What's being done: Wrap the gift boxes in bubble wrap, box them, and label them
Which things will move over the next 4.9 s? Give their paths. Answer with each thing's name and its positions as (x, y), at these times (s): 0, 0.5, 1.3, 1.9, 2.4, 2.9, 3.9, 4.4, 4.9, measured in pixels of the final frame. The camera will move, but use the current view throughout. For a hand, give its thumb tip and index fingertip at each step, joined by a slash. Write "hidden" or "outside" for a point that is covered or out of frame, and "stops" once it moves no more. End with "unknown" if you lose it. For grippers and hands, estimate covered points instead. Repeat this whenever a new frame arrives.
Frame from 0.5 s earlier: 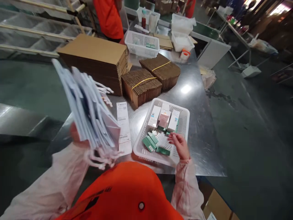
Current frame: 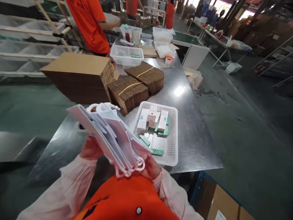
stack of white Dior paper bags: hidden (126, 130) (205, 135) (195, 144) (191, 139) stops
white perforated plastic basket: (156, 133) (156, 133) (156, 133) (156, 130) (162, 122) (162, 123) (164, 117) stops

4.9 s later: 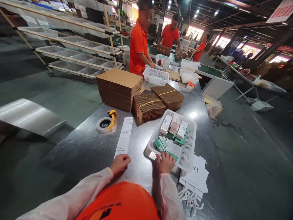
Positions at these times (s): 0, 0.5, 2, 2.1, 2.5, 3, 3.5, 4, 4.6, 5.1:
small green box: (160, 145) (160, 145) (160, 145) (160, 145) (167, 137) (164, 135) (164, 134) (166, 135) (166, 135) (161, 135)
small green box: (180, 141) (180, 141) (180, 141) (180, 141) (180, 141) (179, 139) (186, 140) (182, 144) stops
left hand: (129, 159)/(130, 163) (132, 158)/(133, 159) (142, 153)/(142, 156) (148, 148)/(150, 144) (154, 149)/(156, 144) stops
right hand: (158, 154)/(160, 152) (158, 154)/(160, 152) (162, 141)/(163, 141) (163, 143)/(163, 140) (172, 147)/(175, 143) (181, 142)/(182, 140) (183, 142)/(189, 139) (179, 145)/(186, 143) stops

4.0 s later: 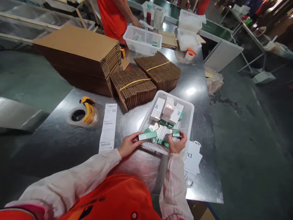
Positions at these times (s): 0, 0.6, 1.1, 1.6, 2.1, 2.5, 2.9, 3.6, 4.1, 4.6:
small green box: (148, 136) (147, 135) (149, 135) (153, 133) stops
left hand: (142, 141)/(143, 134) (142, 141)/(143, 134) (144, 140)/(145, 133) (150, 137)/(150, 131) stops

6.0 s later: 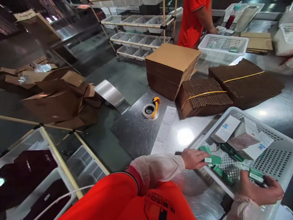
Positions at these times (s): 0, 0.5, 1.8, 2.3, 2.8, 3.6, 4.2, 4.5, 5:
right hand: (244, 170)/(265, 180) (243, 170)/(266, 180) (243, 170)/(265, 177) (242, 169)/(265, 180) (245, 169)/(265, 173) (243, 169)/(264, 173) (249, 172)/(260, 176) (248, 173)/(258, 176) (249, 173)/(256, 176)

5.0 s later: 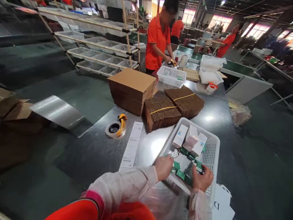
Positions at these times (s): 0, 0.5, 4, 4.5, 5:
left hand: (169, 167)/(171, 164) (172, 162)/(177, 161) (130, 138)/(132, 135) (129, 140)/(131, 136) (129, 140)/(130, 137)

